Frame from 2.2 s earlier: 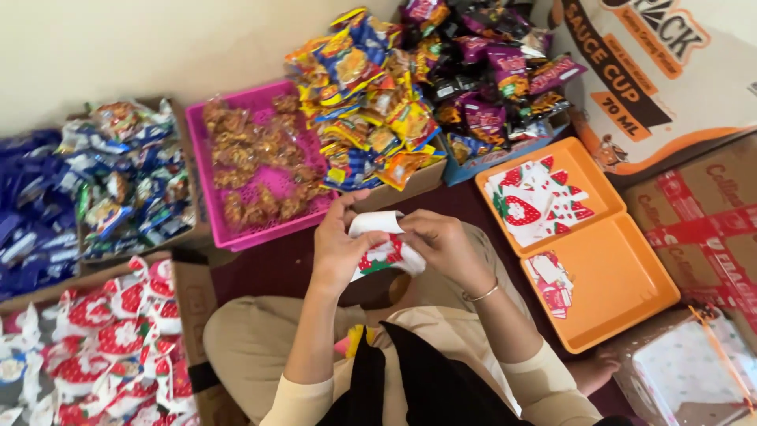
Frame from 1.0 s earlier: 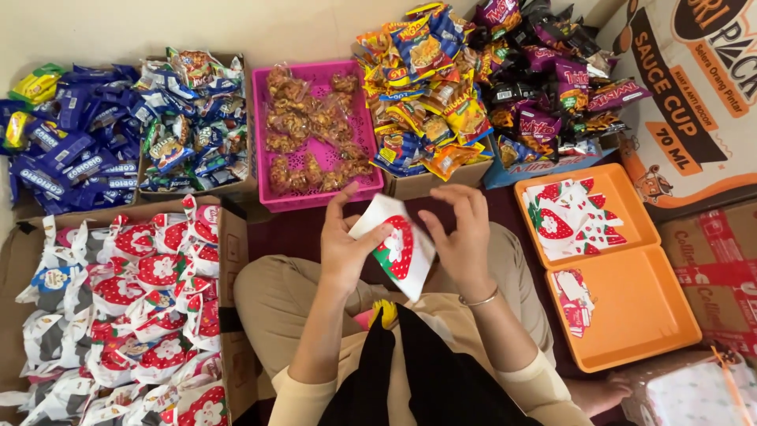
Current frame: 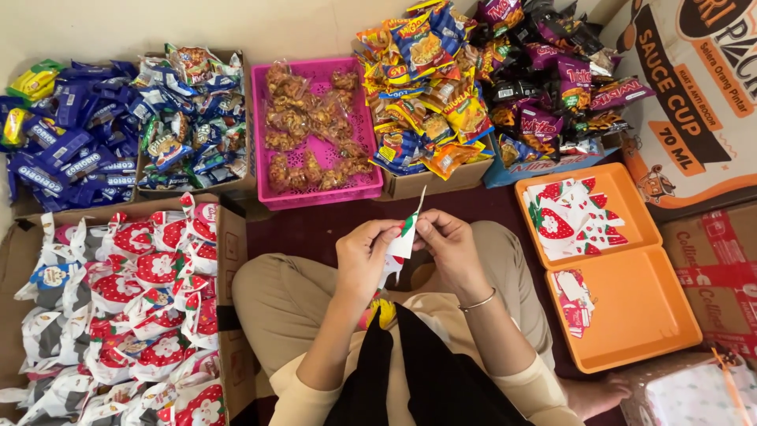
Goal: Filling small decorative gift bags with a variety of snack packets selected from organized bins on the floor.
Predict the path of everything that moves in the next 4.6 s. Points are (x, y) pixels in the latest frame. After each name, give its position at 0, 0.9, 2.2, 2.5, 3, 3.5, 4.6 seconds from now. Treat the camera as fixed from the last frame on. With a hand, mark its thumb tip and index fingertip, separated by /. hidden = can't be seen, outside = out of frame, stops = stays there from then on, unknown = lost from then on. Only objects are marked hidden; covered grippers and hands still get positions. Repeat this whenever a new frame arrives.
white strawberry-print gift bag: (400, 246) (408, 253) (397, 253) (400, 241) (393, 237) (399, 236) (385, 218)
left hand: (399, 227)/(402, 224) (405, 226)/(398, 238) (403, 238)/(402, 237) (404, 240)/(402, 234) (397, 235)/(393, 237) (395, 233)/(393, 235) (398, 212)/(395, 214)
right hand: (418, 220)/(414, 225) (404, 241)/(402, 237) (411, 242)/(412, 238) (409, 241)/(411, 236) (411, 242)/(412, 239) (409, 244)/(412, 242) (398, 221)/(401, 210)

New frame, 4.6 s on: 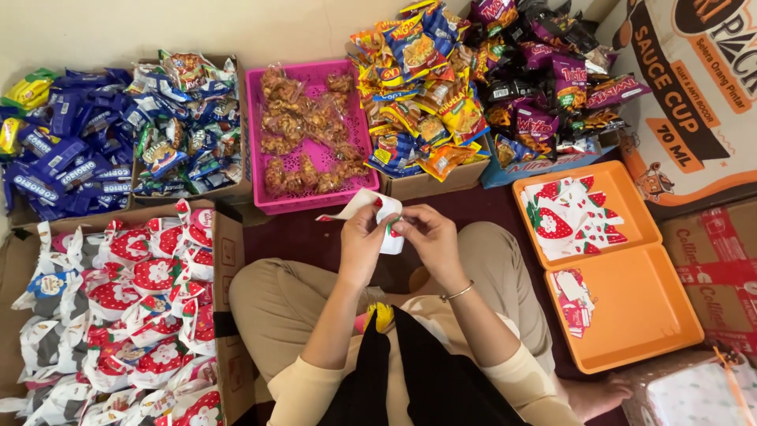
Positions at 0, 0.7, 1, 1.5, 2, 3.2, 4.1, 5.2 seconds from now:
white strawberry-print gift bag: (381, 220) (374, 227) (376, 222) (386, 241) (386, 232) (366, 218) (378, 231) (389, 229)
left hand: (395, 214)/(392, 216) (379, 218)/(374, 215) (384, 218)/(382, 219) (377, 226)/(368, 217) (388, 218)/(386, 217) (365, 207)/(366, 200) (385, 221)/(385, 212) (382, 227)/(371, 224)
right hand: (394, 223)/(397, 212) (406, 213)/(406, 211) (389, 224)/(390, 220) (400, 216)/(402, 216) (397, 223)/(396, 215) (418, 212)/(417, 215) (384, 240)/(394, 222) (422, 204)/(441, 185)

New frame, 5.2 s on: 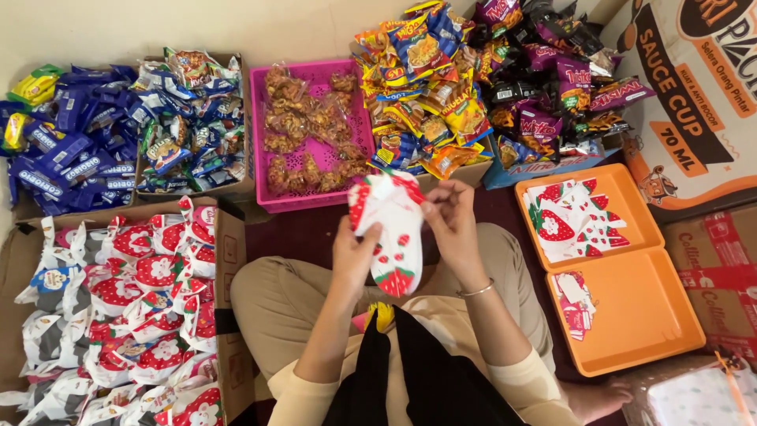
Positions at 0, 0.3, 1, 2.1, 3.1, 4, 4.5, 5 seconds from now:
white strawberry-print gift bag: (392, 230) (390, 229) (383, 233) (384, 221) (281, 189) (321, 200) (344, 195) (351, 216)
clear-wrapped brown snack: (311, 168) (311, 168) (311, 168) (311, 168) (315, 160) (342, 261) (365, 215) (379, 194)
left hand: (384, 228)/(373, 224) (377, 219)/(366, 218) (366, 219)/(366, 208) (363, 239)/(367, 236) (263, 189)/(272, 180) (317, 200)/(317, 199) (327, 200)/(338, 187) (339, 211)/(347, 196)
right hand: (425, 204)/(443, 185) (389, 265)/(389, 237) (405, 253)/(398, 249) (382, 239)/(381, 238) (303, 174)/(308, 144) (340, 256)/(328, 243) (374, 212)/(371, 195) (384, 202)/(391, 186)

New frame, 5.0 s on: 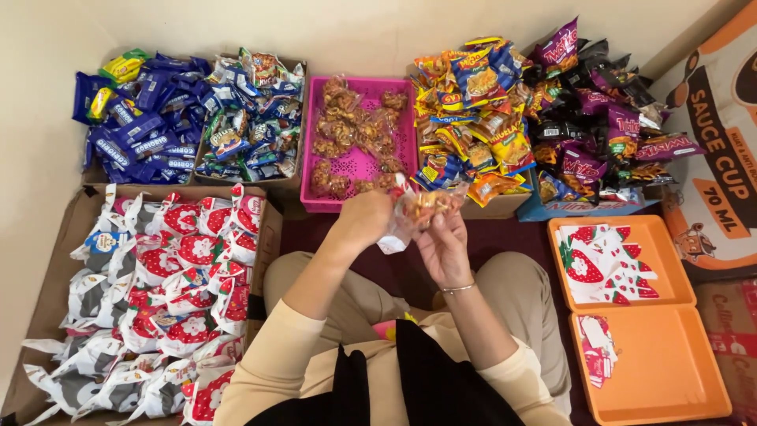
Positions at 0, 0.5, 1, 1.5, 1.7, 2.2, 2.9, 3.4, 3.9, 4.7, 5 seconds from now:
white strawberry-print gift bag: (396, 225) (388, 243) (347, 208) (359, 181) (396, 195) (391, 222) (372, 227) (336, 197) (293, 195) (272, 198) (267, 198)
clear-wrapped brown snack: (427, 208) (418, 207) (403, 191) hidden hidden hidden hidden hidden hidden hidden hidden
left hand: (386, 219)/(394, 206) (390, 220)/(403, 189) (396, 199)/(405, 178) (382, 200)/(384, 192) (399, 197)/(398, 192) (378, 201)/(380, 192) (342, 203)/(349, 197) (322, 188)/(318, 186) (269, 187)/(264, 192) (266, 192)/(262, 197) (264, 192)/(260, 197)
right hand: (433, 216)/(440, 202) (428, 214)/(444, 207) (399, 218)/(402, 220) (393, 212)/(390, 205) (388, 217)/(387, 215) (393, 213)/(393, 208) (370, 220)/(371, 216) (370, 212)/(356, 198) (286, 143)/(283, 138) (257, 177)/(259, 155) (237, 143)/(254, 142)

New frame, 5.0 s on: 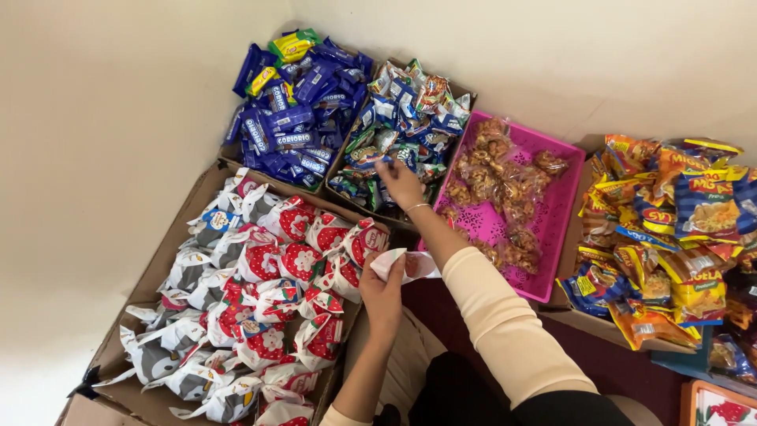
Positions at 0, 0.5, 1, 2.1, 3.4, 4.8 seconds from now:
white strawberry-print gift bag: (406, 265) (417, 263) (436, 293) (433, 312) (305, 202) (491, 333)
blue Garuda Pilus snack packet: (371, 162) (400, 161) (456, 279) hidden (289, 188) (505, 362)
yellow and green snack packet: (263, 80) (263, 80) (263, 80) (263, 80) (263, 78) (568, 328)
left hand: (405, 258)/(398, 260) (405, 254)/(395, 255) (416, 267)/(407, 262) (435, 309)/(429, 320) (267, 206)/(269, 202) (467, 285)/(460, 291)
right hand: (375, 165)/(387, 163) (422, 160)/(419, 157) (480, 278)/(482, 270) (436, 312)/(439, 310) (304, 98)/(283, 81) (572, 328)/(572, 297)

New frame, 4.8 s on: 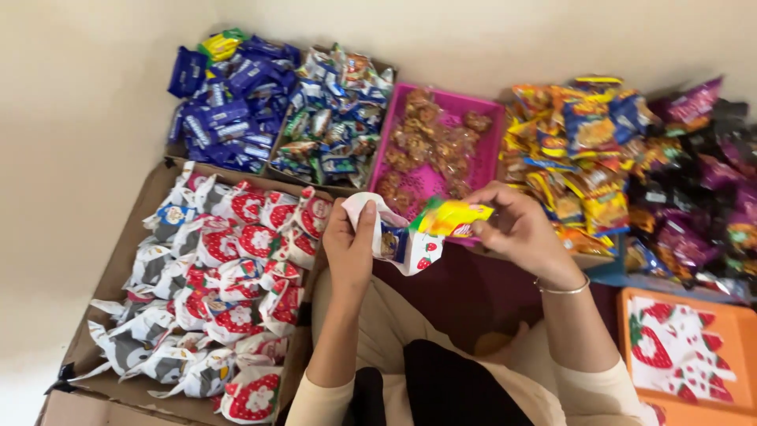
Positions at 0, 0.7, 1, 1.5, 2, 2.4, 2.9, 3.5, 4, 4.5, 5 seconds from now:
white strawberry-print gift bag: (399, 240) (489, 296) (471, 277) (452, 289) (493, 299) (481, 296) (507, 310) (577, 348) (617, 393) (628, 383) (627, 380)
blue Garuda Pilus snack packet: (392, 243) hidden hidden hidden (488, 288) (484, 285) hidden hidden hidden hidden hidden
yellow and green snack packet: (452, 218) (511, 326) (510, 325) (507, 322) (504, 319) (495, 313) (541, 312) hidden hidden hidden hidden
small pink and white gift tag: hidden hidden hidden hidden hidden hidden hidden hidden hidden (628, 410) outside
left hand: (371, 202)/(369, 210) (513, 288)/(505, 294) (519, 290)/(508, 298) (511, 289)/(503, 291) (484, 263)/(476, 268) (472, 262)/(467, 259) (502, 295)/(501, 273) (563, 322)/(579, 321) (643, 393)/(645, 382) (643, 381)/(646, 375) (646, 371)/(644, 367)
right hand: (470, 228)/(467, 203) (501, 296)/(495, 298) (490, 284)/(499, 276) (469, 302)/(473, 298) (582, 279)/(560, 248) (504, 290)/(499, 286) (556, 278)/(541, 275) (630, 338)/(620, 326) (697, 399)/(683, 393) (617, 421)/(630, 408) outside

